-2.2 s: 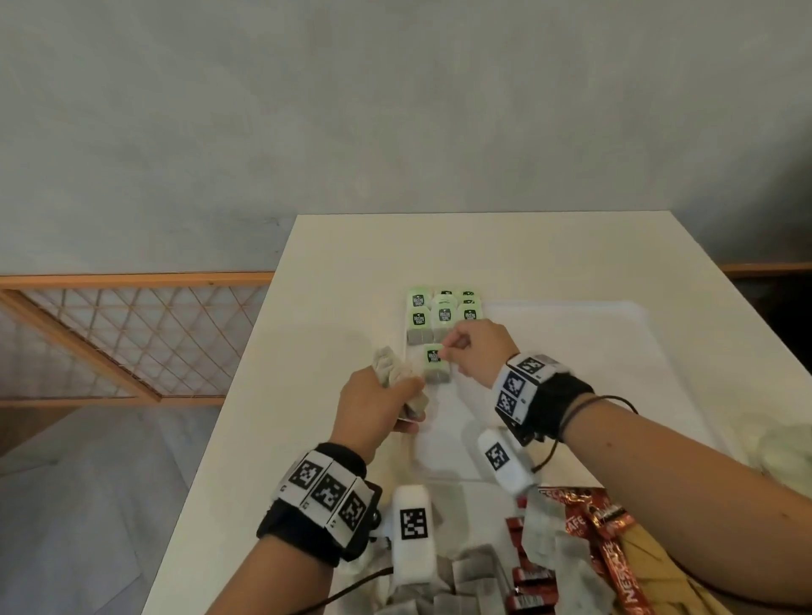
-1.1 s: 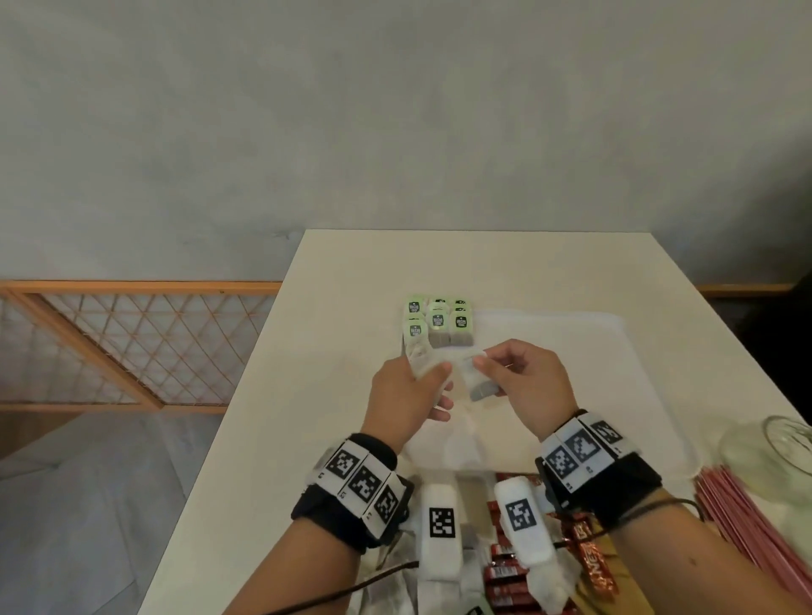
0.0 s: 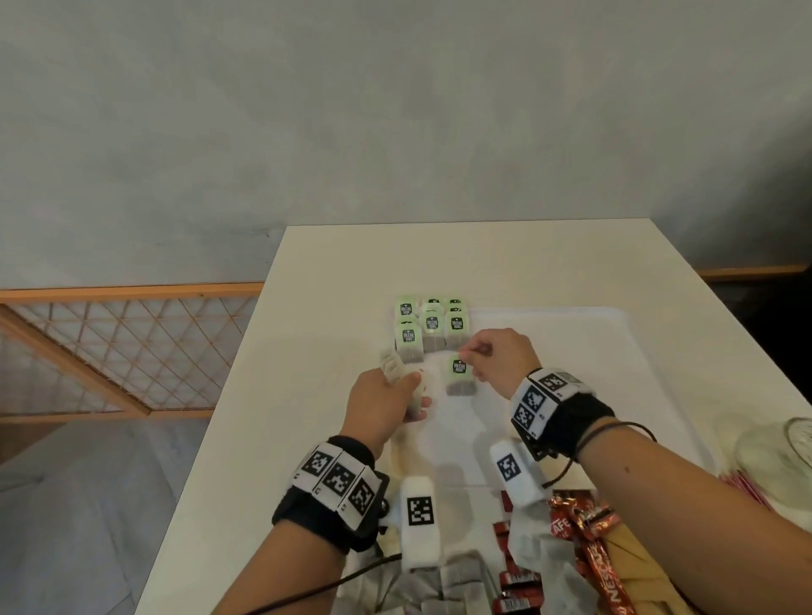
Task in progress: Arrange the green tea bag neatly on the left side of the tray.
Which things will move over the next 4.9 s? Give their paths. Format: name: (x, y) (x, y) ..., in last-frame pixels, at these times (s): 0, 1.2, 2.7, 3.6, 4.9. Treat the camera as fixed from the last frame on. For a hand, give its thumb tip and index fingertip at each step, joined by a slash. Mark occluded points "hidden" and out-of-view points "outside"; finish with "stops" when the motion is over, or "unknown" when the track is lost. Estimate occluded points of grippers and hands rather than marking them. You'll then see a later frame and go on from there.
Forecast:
green-tagged tea bag: (459, 374) (434, 340) stops
green-tagged tea bag: hidden (449, 374) (464, 344) (459, 333) (459, 333)
green-tagged tea bag: hidden hidden hidden (465, 379) (411, 357)
bunch of tea bags: (398, 377) (420, 369) (411, 386) (416, 373) hidden
left hand: (415, 375)/(418, 376) (436, 375)/(448, 368) (413, 379)/(428, 384) (438, 380)/(436, 389) (380, 378)/(387, 385)
right hand: (461, 352)/(460, 355) (455, 368)/(460, 374) (482, 330)/(478, 335) (463, 355)/(474, 365) (419, 341)/(422, 346)

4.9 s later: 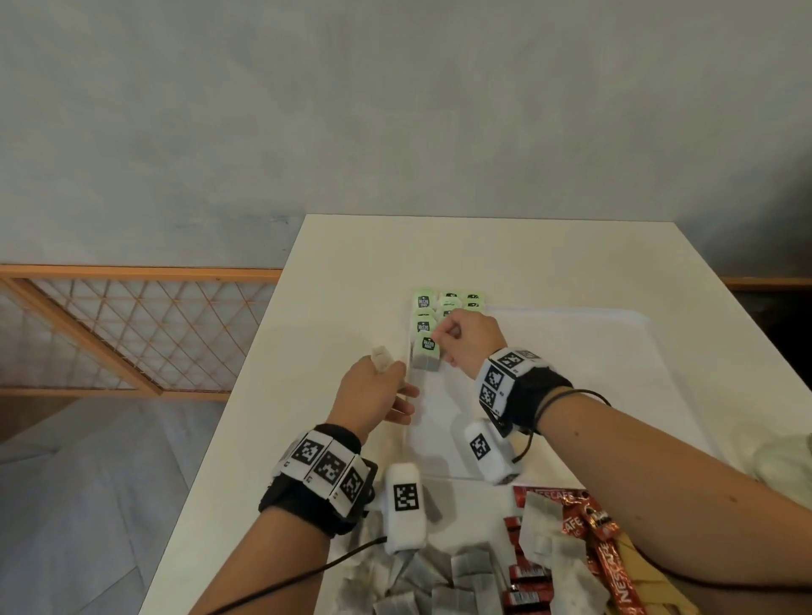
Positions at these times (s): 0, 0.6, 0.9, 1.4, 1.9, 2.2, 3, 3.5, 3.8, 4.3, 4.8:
green-tagged tea bag: (382, 360) (407, 352) (432, 353) (448, 368) (452, 369) (452, 345) stops
bunch of tea bags: hidden hidden hidden hidden hidden hidden hidden (460, 572) (468, 579) (530, 544) (556, 496)
left hand: (397, 368)/(404, 376) (416, 363)/(419, 372) (435, 369)/(427, 377) (445, 359)/(457, 367) (422, 358)/(423, 348) (424, 362)/(414, 333) (438, 448)/(449, 430) (439, 584)/(450, 542) (424, 577)/(418, 578) (463, 502)/(446, 488) (540, 483)/(567, 499)
right hand: (437, 334)/(439, 339) (422, 328)/(420, 331) (443, 343)/(453, 352) (451, 346)/(461, 356) (462, 353)/(464, 357) (465, 333)/(461, 335) (464, 458)/(461, 446) outside/(459, 540) outside/(478, 566) (535, 551)/(555, 548) (572, 480)/(571, 480)

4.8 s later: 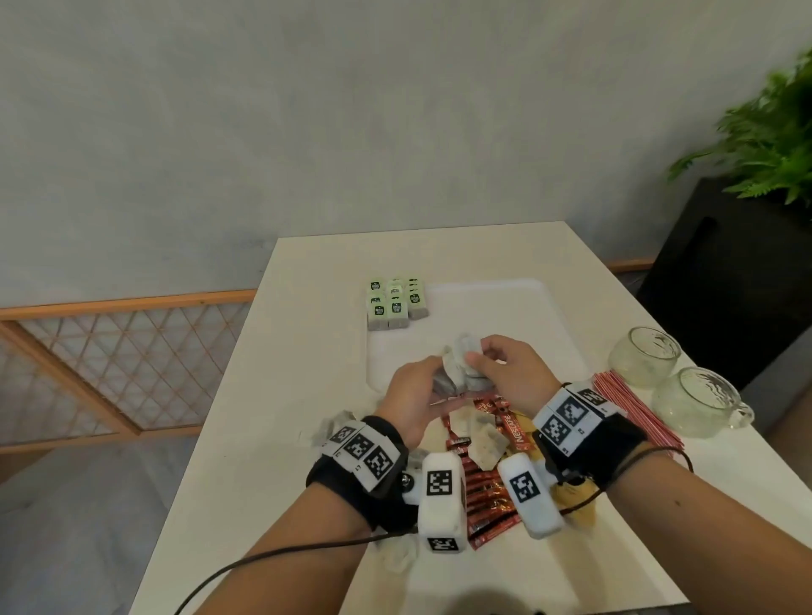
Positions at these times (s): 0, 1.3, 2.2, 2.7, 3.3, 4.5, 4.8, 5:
green-tagged tea bag: hidden hidden (418, 317) (421, 316) (422, 323) hidden hidden (415, 300)
green-tagged tea bag: hidden hidden hidden hidden (407, 316) (392, 318) (398, 327) (409, 340)
bunch of tea bags: (458, 368) (416, 333) (400, 322) (404, 313) (393, 319) (371, 320) (375, 328) (365, 347)
left hand: (447, 359)/(465, 368) (427, 331)/(423, 317) (416, 313)/(413, 312) (413, 315)/(416, 317) (407, 311)/(405, 311) (383, 310)/(384, 312) (385, 311)/(389, 317) (371, 320)/(378, 335)
right hand: (466, 354)/(468, 359) (435, 318)/(438, 325) (426, 310)/(421, 304) (425, 304)/(431, 310) (424, 310)/(427, 312) (393, 300)/(393, 301) (394, 311)/(393, 313) (406, 325)/(409, 327)

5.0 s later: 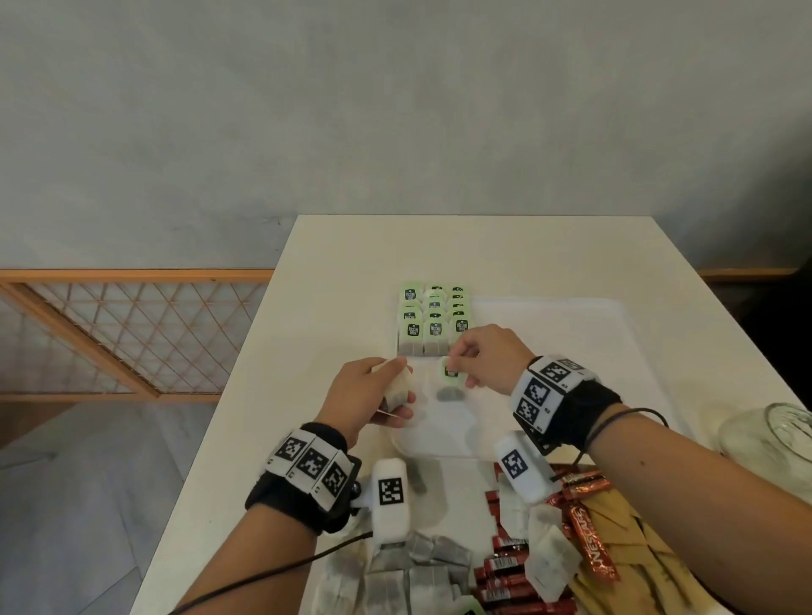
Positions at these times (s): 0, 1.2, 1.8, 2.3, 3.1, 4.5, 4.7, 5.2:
green-tagged tea bag: (450, 379) (410, 338) stops
green-tagged tea bag: hidden hidden hidden (463, 375) (436, 342) stops
bunch of tea bags: (395, 391) (425, 361) (459, 373) (442, 376) (401, 377) hidden hidden hidden
left hand: (405, 357)/(411, 374) (444, 367)/(444, 357) (472, 378)/(472, 374) (457, 365)/(460, 369) (402, 355)/(413, 362) (450, 352)/(456, 379) (452, 363)/(453, 394) (406, 349)/(424, 355)
right hand: (448, 361)/(451, 364) (434, 352)/(433, 342) (477, 360)/(488, 372) (470, 353)/(467, 352) (442, 328)/(442, 329) (470, 346)/(463, 351) (470, 360)/(470, 357) (478, 356)/(481, 357)

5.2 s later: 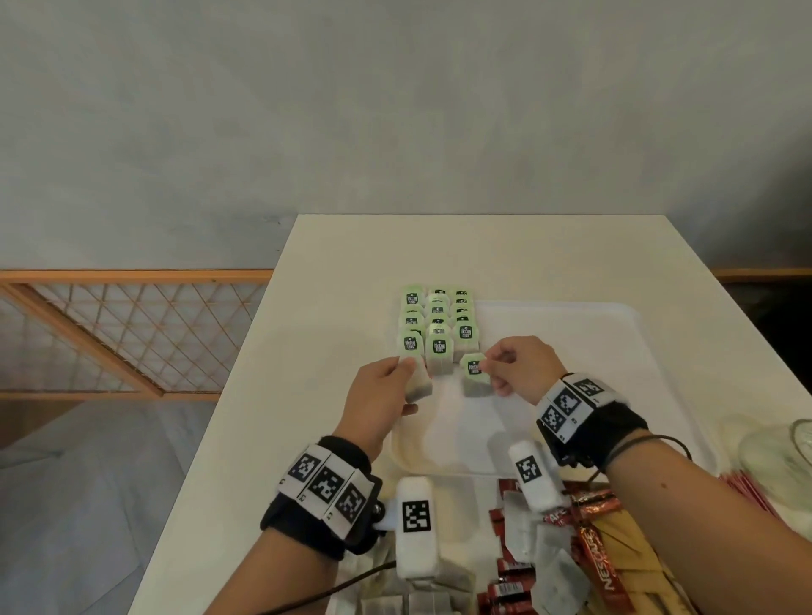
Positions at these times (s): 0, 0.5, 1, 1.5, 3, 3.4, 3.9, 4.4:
green-tagged tea bag: (475, 374) (466, 352) (465, 345) stops
green-tagged tea bag: (417, 379) (410, 378) (450, 377) (434, 380) (410, 359) stops
bunch of tea bags: hidden hidden hidden hidden (415, 600) (428, 594) (457, 582) (489, 458)
left hand: (407, 359)/(425, 364) (400, 365)/(402, 356) (432, 368)/(437, 360) (427, 378)/(434, 380) (418, 546)/(426, 503) (395, 607)/(426, 547) (400, 592)/(405, 575) (458, 470)/(463, 462)
right hand: (482, 365)/(485, 366) (475, 341)/(481, 336) (454, 366)/(463, 370) (446, 365)/(441, 359) (428, 586)/(433, 539) outside/(437, 560) (462, 569)/(474, 537) (511, 442)/(513, 424)

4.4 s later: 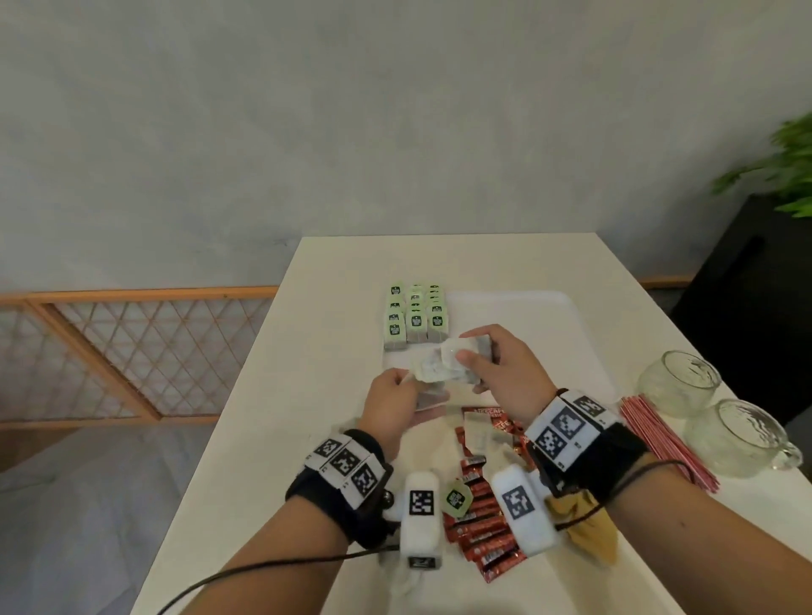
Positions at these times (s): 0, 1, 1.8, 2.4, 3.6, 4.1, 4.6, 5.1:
green-tagged tea bag: hidden hidden (445, 339) (426, 344) (414, 322) stops
green-tagged tea bag: hidden hidden hidden hidden (423, 346) (438, 348) (442, 361) (438, 329)
bunch of tea bags: (447, 364) (410, 357) (425, 344) (394, 357) (410, 341) (414, 331) (404, 354) (379, 354)
left hand: (427, 380)/(432, 379) (412, 346)/(422, 348) (435, 335)/(439, 342) (403, 353)/(408, 354) (421, 334)/(422, 345) (425, 332)/(425, 344) (411, 350)/(419, 349) (386, 346)/(391, 340)
right hand: (460, 349)/(461, 341) (447, 308)/(453, 319) (443, 324)/(439, 323) (433, 333)/(430, 331) (429, 327)/(438, 338) (444, 329)/(425, 327) (445, 349)/(447, 350) (444, 318)/(445, 319)

